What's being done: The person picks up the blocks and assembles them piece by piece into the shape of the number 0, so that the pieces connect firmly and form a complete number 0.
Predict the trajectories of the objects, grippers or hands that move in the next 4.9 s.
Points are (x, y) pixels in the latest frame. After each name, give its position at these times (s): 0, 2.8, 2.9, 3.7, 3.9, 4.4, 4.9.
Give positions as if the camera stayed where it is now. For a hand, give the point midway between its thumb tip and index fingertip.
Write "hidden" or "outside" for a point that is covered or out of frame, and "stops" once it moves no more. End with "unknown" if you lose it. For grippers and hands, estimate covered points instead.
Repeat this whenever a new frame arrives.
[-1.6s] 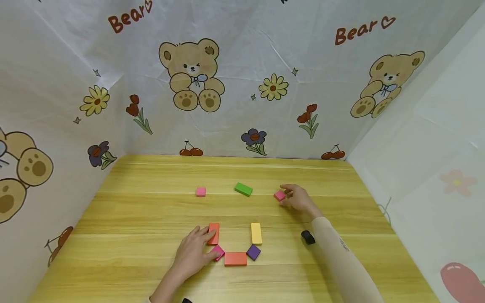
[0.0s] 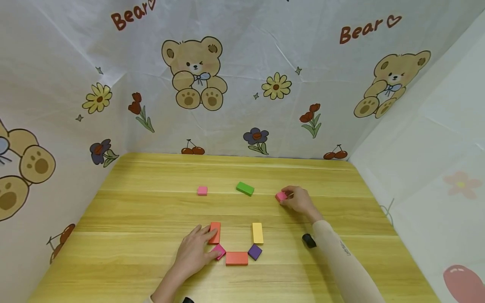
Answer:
small pink square block: (281, 196) (255, 213) stops
right hand: (285, 197) (258, 215) stops

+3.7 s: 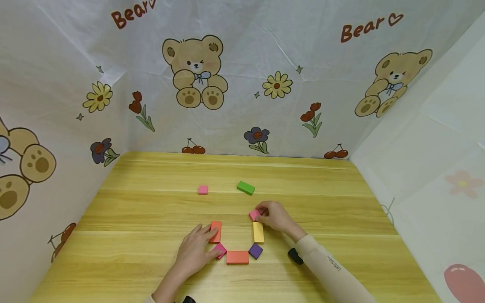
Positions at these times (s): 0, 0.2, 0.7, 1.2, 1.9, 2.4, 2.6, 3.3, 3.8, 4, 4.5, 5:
right hand: (258, 216) (258, 216) (258, 215) (258, 217) (256, 233) stops

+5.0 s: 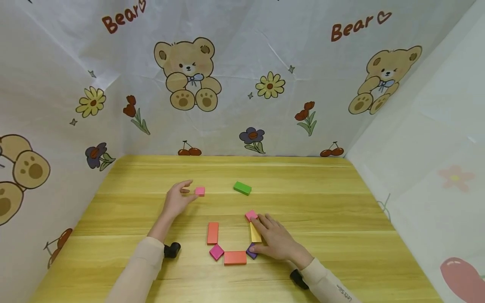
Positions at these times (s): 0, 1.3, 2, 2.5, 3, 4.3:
small pink square block: (200, 191) (200, 192) (208, 201) (215, 211) (216, 215) (216, 217)
left hand: (197, 188) (202, 192) (210, 202) (218, 212) (219, 215) (217, 216)

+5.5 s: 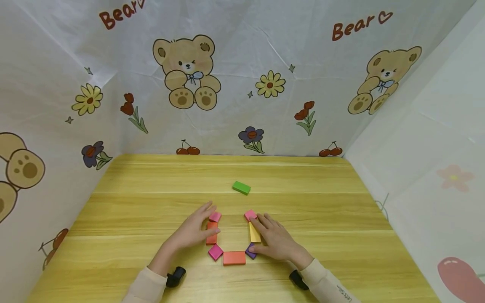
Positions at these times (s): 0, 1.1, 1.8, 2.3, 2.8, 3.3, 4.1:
left hand: (220, 219) (220, 237) unknown

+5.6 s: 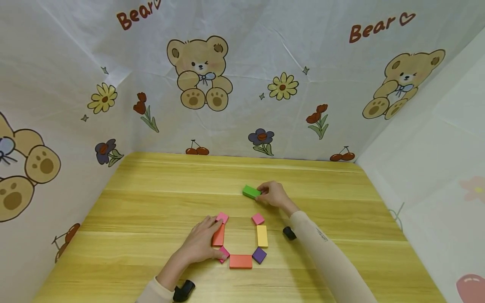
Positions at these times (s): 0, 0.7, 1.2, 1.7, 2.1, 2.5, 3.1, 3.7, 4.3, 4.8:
green rectangular block: (252, 193) (247, 203) (244, 209) (242, 211) (241, 213) stops
right hand: (260, 195) (255, 205) (252, 211) (250, 213) (248, 214) (246, 214) (246, 213) (260, 208) (263, 217) (262, 218)

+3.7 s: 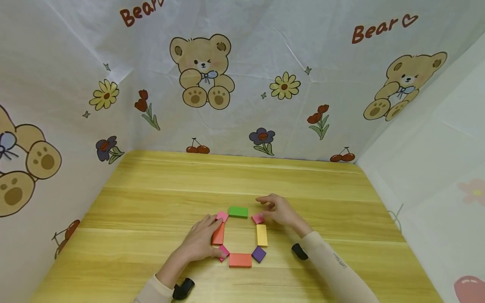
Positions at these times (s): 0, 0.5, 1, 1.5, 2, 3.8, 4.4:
right hand: (261, 208) (264, 216) (262, 218) (260, 218) (265, 219) (265, 233) (264, 233)

